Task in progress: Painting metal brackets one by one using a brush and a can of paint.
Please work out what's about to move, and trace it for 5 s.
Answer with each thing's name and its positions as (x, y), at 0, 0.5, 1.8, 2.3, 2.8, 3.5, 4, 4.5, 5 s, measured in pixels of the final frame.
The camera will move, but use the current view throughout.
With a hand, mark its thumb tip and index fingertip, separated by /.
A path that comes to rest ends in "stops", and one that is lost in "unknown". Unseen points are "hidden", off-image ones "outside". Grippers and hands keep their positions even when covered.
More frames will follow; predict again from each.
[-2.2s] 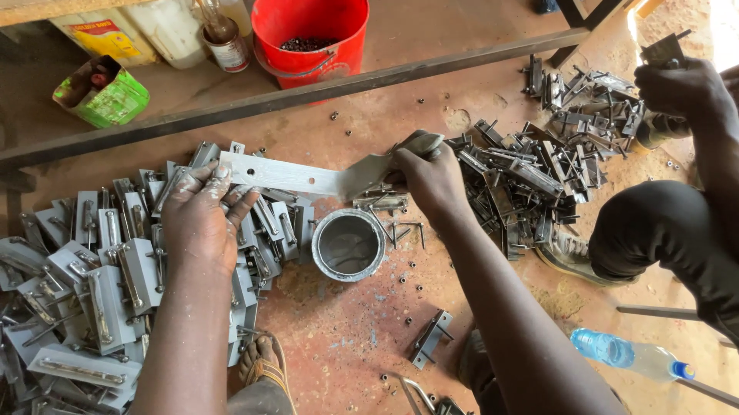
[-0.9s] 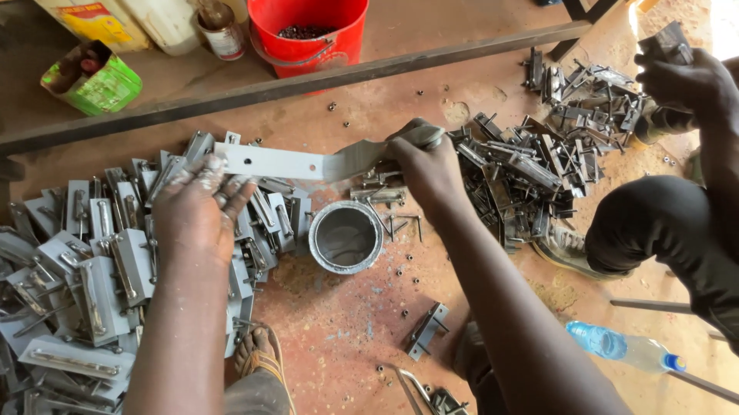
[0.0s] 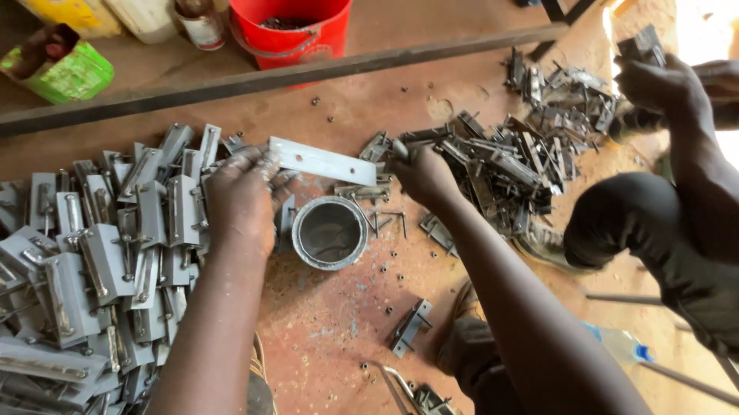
paintbrush coated in grey paint: (401, 152) hidden (428, 148) (411, 191) (401, 159) (387, 168) (363, 186) (400, 172) (416, 226)
grey angle bracket with holes: (322, 163) (347, 171) (331, 151) (322, 160) (329, 162) (331, 164) (332, 183) (361, 221) (343, 230)
metal strip with two bolts: hidden hidden hidden (381, 152) (367, 161) (361, 174) (340, 193) (357, 229) (363, 223)
left hand: (272, 152)/(273, 148) (308, 157)/(308, 155) (291, 137)/(295, 132) (280, 137)/(284, 133) (286, 141)/(292, 135) (287, 141)/(291, 136) (309, 155)/(312, 150) (351, 176)/(359, 169) (336, 177)/(344, 166)
right hand: (387, 167)/(396, 177) (412, 215)/(416, 219) (419, 155)/(429, 165) (392, 142)/(388, 156) (372, 149)/(376, 164) (363, 166)/(372, 162) (347, 183)/(362, 181) (376, 177)/(356, 155) (366, 214)/(367, 224)

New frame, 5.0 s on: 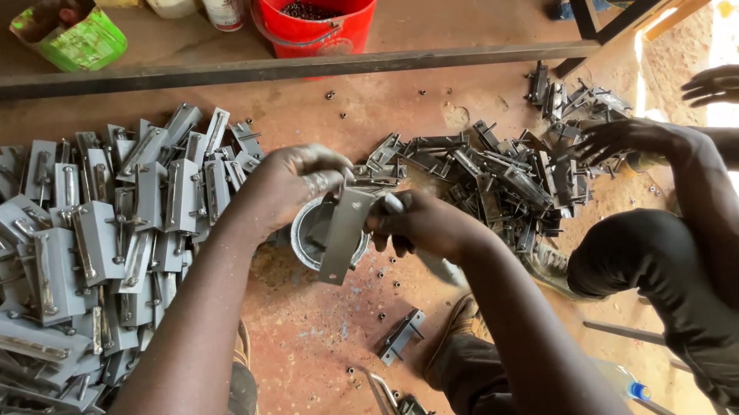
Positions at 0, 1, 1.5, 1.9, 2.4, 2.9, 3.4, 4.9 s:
paintbrush coated in grey paint: (421, 240) (389, 248) (408, 224) (375, 198) (360, 207) (376, 199) (356, 210) (419, 146)
grey angle bracket with holes: (345, 235) (358, 176) (329, 183) (302, 208) (310, 201) (314, 210) (307, 200) (284, 112)
metal strip with two bolts: (367, 231) (366, 170) (349, 197) hidden hidden hidden hidden (312, 93)
left hand: (344, 180)/(353, 169) (371, 168)/(379, 198) (339, 205)/(313, 214) (308, 215)/(270, 223) (323, 207)/(273, 219) (333, 205)/(280, 222) (320, 183)/(274, 213) (330, 155)/(263, 77)
right hand: (371, 221)/(371, 232) (363, 191)/(360, 196) (392, 182)/(384, 197) (370, 199)/(373, 191) (359, 207)/(363, 195) (376, 199)/(377, 193) (354, 208)/(353, 196) (448, 126)/(437, 146)

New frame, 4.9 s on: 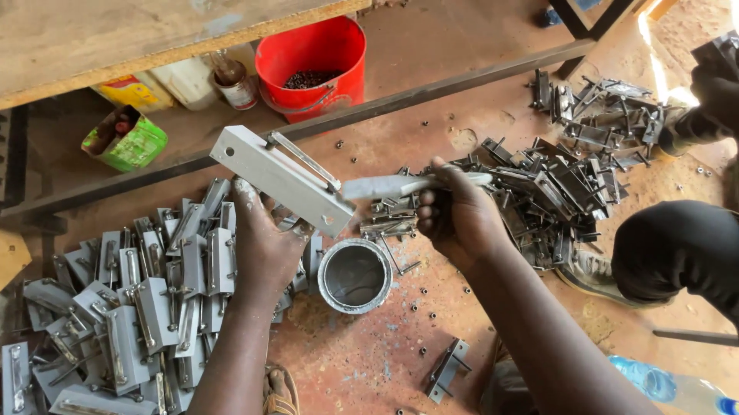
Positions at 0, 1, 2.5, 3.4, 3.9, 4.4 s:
paintbrush coated in grey paint: (410, 184) (419, 184) (412, 204) (411, 227) hidden hidden
grey angle bracket with holes: (282, 181) (288, 181) (354, 211) (328, 223) (329, 218) (322, 227)
metal strip with two bolts: (303, 160) (312, 163) (366, 197) hidden hidden hidden
left hand: (327, 210)/(260, 157) (320, 215)/(256, 156) (360, 256)/(333, 214) (345, 260)/(303, 222) (341, 255)/(298, 217) (334, 266)/(296, 220)
right hand: (433, 162)/(428, 181) (432, 164)/(441, 178) (421, 186)/(427, 196) (419, 239)/(424, 242) (397, 265)/(398, 268) (403, 259)/(404, 257)

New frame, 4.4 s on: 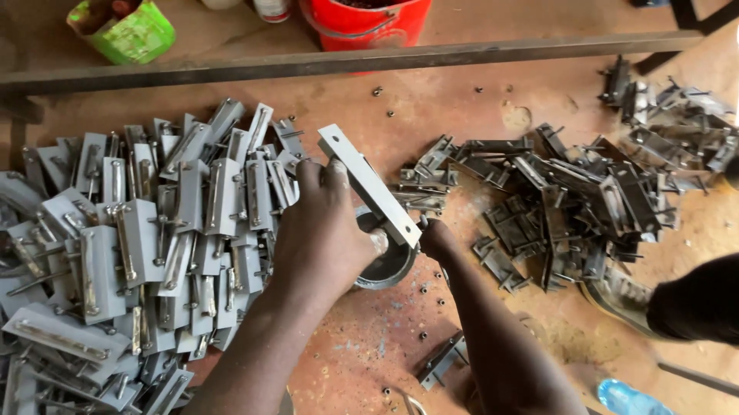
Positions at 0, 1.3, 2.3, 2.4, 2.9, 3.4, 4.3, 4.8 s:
paintbrush coated in grey paint: hidden (532, 270) (509, 245) (503, 247) (511, 256) (501, 264) (374, 330) (211, 331)
grey angle bracket with holes: (369, 187) (397, 181) (414, 176) (417, 178) (444, 203) (436, 217) (316, 306) (160, 400)
metal strip with two bolts: hidden (521, 173) (472, 187) (465, 192) (447, 203) (439, 216) (317, 306) (258, 351)
left hand: (376, 238)/(338, 170) (389, 230)/(375, 169) (395, 232)/(391, 155) (400, 236)/(394, 153) (427, 251)/(425, 177) (412, 264)/(413, 197) (493, 152)/(471, 163) unknown
right hand: (419, 234)/(419, 232) (524, 160)/(512, 169) (477, 171)/(466, 171) (468, 180)/(458, 178) (445, 186)/(457, 171) (433, 213)/(438, 208) (334, 307)/(329, 305) (152, 393)/(156, 378)

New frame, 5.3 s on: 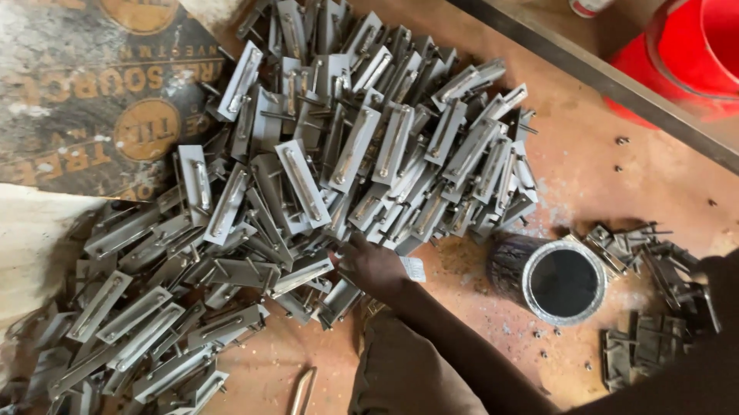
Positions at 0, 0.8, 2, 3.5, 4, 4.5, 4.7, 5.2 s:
paintbrush coated in grey paint: (404, 269) hidden hidden outside outside outside outside outside
unpainted angle bracket with bolts: hidden hidden (570, 360) outside outside outside outside outside
right hand: (343, 276)/(340, 252) (567, 354)/(572, 352) (582, 354)/(583, 365) outside outside outside outside outside

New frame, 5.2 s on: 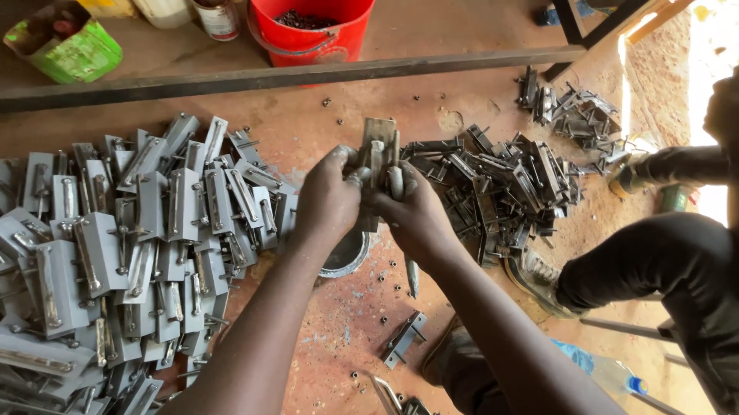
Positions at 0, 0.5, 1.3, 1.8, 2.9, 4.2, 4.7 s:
unpainted angle bracket with bolts: (376, 173) (374, 176) (367, 176) (372, 187) (365, 211) (367, 188) (364, 171)
left hand: (368, 170)/(365, 167) (362, 170)/(365, 170) (357, 159)/(362, 160) (374, 147)/(374, 179) (340, 136)/(361, 175) (363, 187)/(365, 191) (353, 166)/(356, 177)
right hand: (362, 194)/(370, 187) (357, 194)/(376, 183) (368, 178)/(374, 179) (362, 177)/(371, 178) (357, 180)/(378, 171) (364, 199)/(380, 194) (362, 173)/(369, 178)

